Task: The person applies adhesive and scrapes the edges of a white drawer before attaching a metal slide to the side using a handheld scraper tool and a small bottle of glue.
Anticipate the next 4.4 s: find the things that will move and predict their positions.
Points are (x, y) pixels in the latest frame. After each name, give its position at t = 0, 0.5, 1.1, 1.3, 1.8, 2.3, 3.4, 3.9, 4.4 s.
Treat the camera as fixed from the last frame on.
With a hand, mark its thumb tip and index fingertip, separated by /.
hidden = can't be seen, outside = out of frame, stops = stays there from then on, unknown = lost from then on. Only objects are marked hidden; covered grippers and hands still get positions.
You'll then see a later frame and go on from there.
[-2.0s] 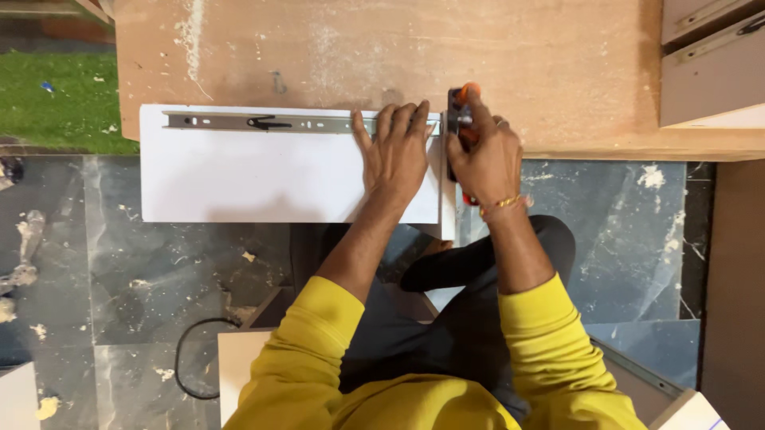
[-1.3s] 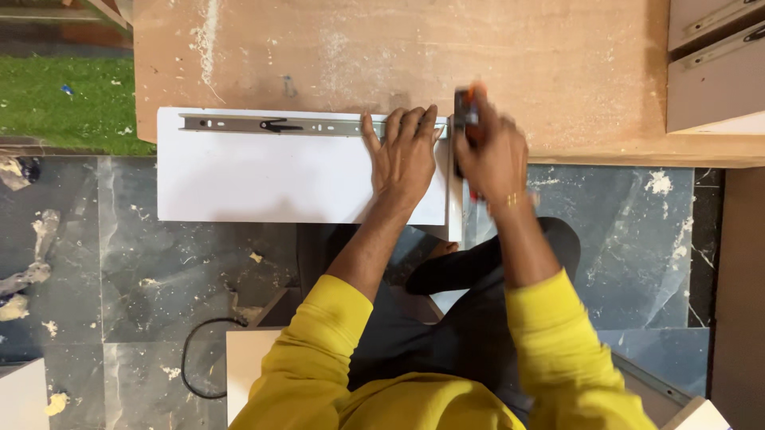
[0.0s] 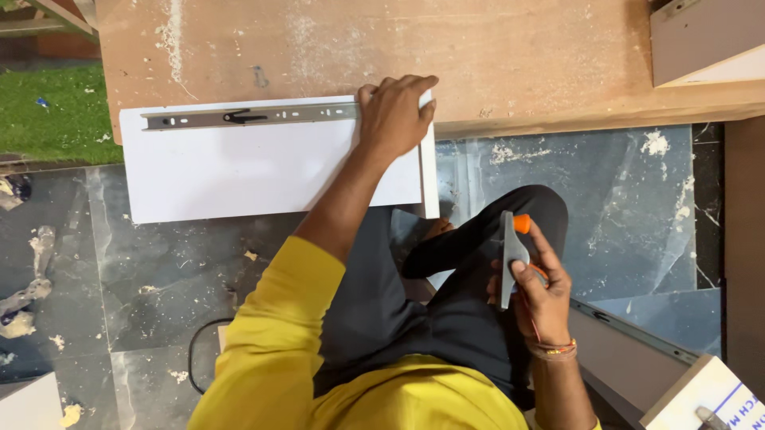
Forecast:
small hand plane with orange knob and red handle: (515, 260) (522, 275) (505, 279) (503, 276) (493, 282) (499, 256) (457, 239) (449, 221) (444, 129)
left hand: (434, 105)/(431, 79) (427, 218)/(429, 184) (417, 230)/(433, 213) (424, 237)/(440, 208) (440, 169)/(434, 113) (440, 200)/(440, 171) (405, 110)/(391, 87) stops
right hand: (516, 263)/(528, 223) (526, 278)/(535, 239) (506, 283)/(516, 241) (504, 279)/(515, 238) (493, 285)/(501, 243) (504, 261)/(514, 222) (443, 239)/(460, 196) (437, 223)/(454, 176) (434, 138)/(451, 91)

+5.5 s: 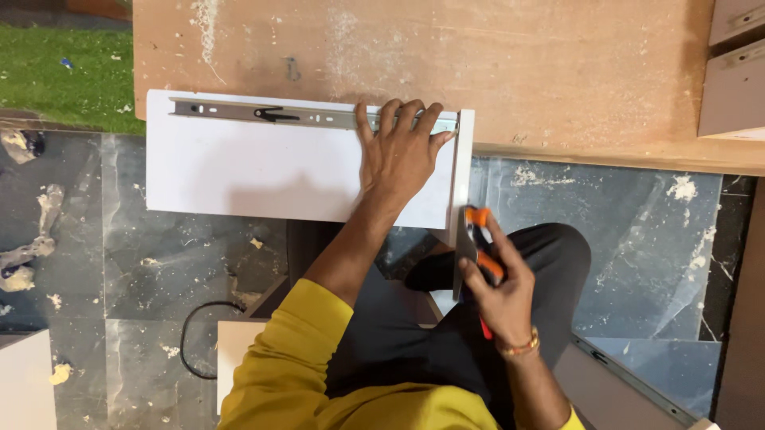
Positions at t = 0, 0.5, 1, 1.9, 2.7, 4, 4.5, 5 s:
small hand plane with orange knob and red handle: (473, 257) (488, 126) (486, 164) (566, 229) (563, 234) stops
left hand: (448, 135)/(436, 106) (449, 136)/(437, 107) (451, 138)/(437, 109) (442, 236)/(467, 228) (421, 222)/(459, 208) (446, 188)/(458, 161) (475, 148)/(469, 101) (443, 190)/(459, 170)
right hand: (464, 252)/(490, 206) (482, 127)/(503, 84) (477, 172)/(502, 127) (583, 233)/(589, 196) (579, 237)/(587, 200) stops

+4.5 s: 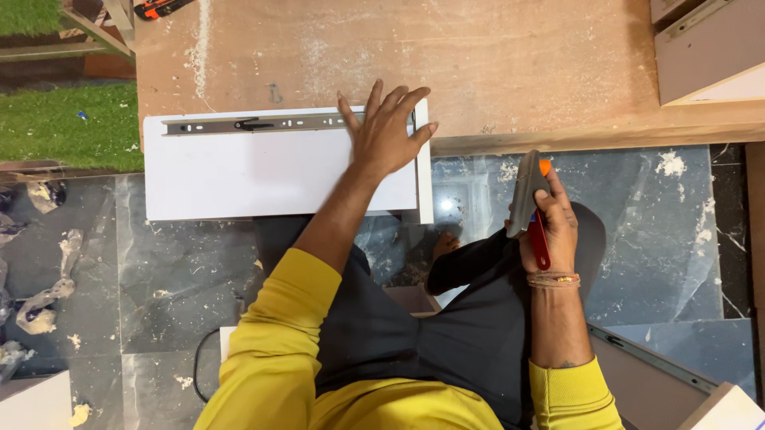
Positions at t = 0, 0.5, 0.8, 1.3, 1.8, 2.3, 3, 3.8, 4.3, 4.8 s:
small hand plane with orange knob and red handle: (530, 198) (531, 197) (530, 197) (527, 197) (528, 200) (535, 201) (541, 199) (527, 202) (519, 200) (609, 165)
left hand: (435, 130)/(425, 90) (411, 170)/(423, 149) (415, 171)/(426, 152) (417, 182)/(427, 169) (404, 215)/(439, 208) (404, 205)/(431, 198) (400, 191)/(433, 180) (440, 216)/(436, 205) (433, 238)/(445, 203) (440, 157)/(433, 116)
right hand: (539, 195)/(545, 166) (542, 197)/(546, 166) (540, 194)/(545, 165) (541, 194)/(544, 165) (539, 195)/(544, 163) (544, 197)/(549, 165) (544, 196)/(547, 162) (536, 194)/(539, 164) (527, 190)/(531, 158) (618, 162)/(623, 129)

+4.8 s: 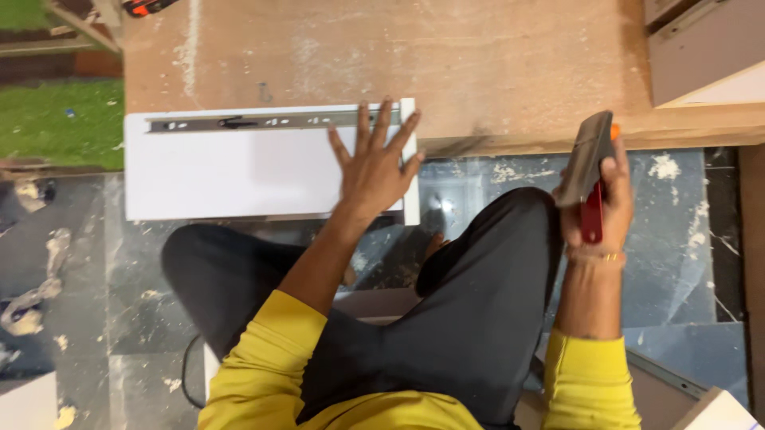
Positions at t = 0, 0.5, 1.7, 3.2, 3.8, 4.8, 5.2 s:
white drawer with metal slides: (271, 164) (271, 164) (273, 175) (275, 176) (247, 186) (389, 177) (393, 185)
small hand plane with orange knob and red handle: (588, 166) (570, 99) (553, 95) stops
left hand: (423, 155)/(416, 114) (415, 141)/(408, 101) (414, 138)/(391, 117) (213, 137)/(183, 81) (68, 167)/(42, 141) (252, 162)/(239, 143) (249, 175)/(240, 161)
right hand: (602, 163)/(609, 129) (557, 108)/(581, 80) (432, 186)/(429, 206) (395, 221)/(376, 234) (407, 159)/(417, 175) (535, 139)/(548, 160) (529, 143)/(547, 167)

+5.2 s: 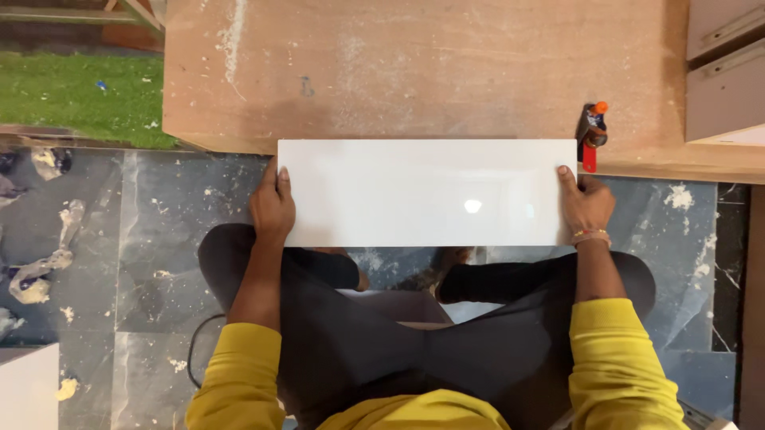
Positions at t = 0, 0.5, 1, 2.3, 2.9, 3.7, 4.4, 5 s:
white drawer with metal slides: (427, 193) (362, 184) (320, 179) (455, 172) (476, 172) (489, 182) (595, 182) (597, 177)
small hand plane with orange knob and red handle: (592, 134) (592, 134) (592, 134) (592, 134) (592, 134) (678, 134) (653, 383) (582, 323)
left hand: (283, 168)/(274, 153) (266, 149)/(242, 133) (326, 184)/(289, 122) (339, 160)/(317, 110) (345, 148)/(341, 121) (349, 153)/(359, 164) (469, 155)/(453, 142) (478, 211)/(453, 176)
right hand: (559, 166)/(571, 190) (492, 167)/(514, 182) (361, 206)/(351, 182) (569, 174)/(564, 173) (633, 159)/(622, 158) (654, 141)/(692, 128) (678, 403)/(641, 366) (583, 323)/(589, 271)

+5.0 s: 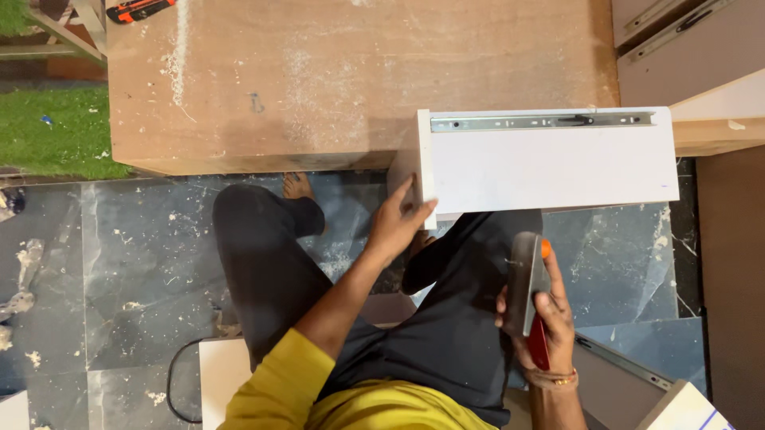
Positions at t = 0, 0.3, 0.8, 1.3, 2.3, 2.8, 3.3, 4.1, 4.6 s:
small hand plane with orange knob and red handle: (527, 290) (493, 254) (482, 262) (430, 218) (425, 161) (423, 127) (425, 226) (425, 162) (422, 212)
left hand: (437, 203)/(411, 173) (441, 225)/(417, 187) (440, 221)/(418, 180) (423, 205)/(423, 171) (422, 143)/(423, 128) (421, 113)/(423, 94) (424, 214)/(429, 196) (421, 149)/(424, 133) (422, 199)/(425, 183)
right hand: (540, 294)/(543, 246) (499, 264)/(511, 216) (481, 271)/(496, 224) (420, 231)/(432, 178) (412, 175)/(428, 124) (414, 143)/(423, 92) (420, 250)/(428, 197) (417, 181)/(426, 132) (414, 229)/(424, 181)

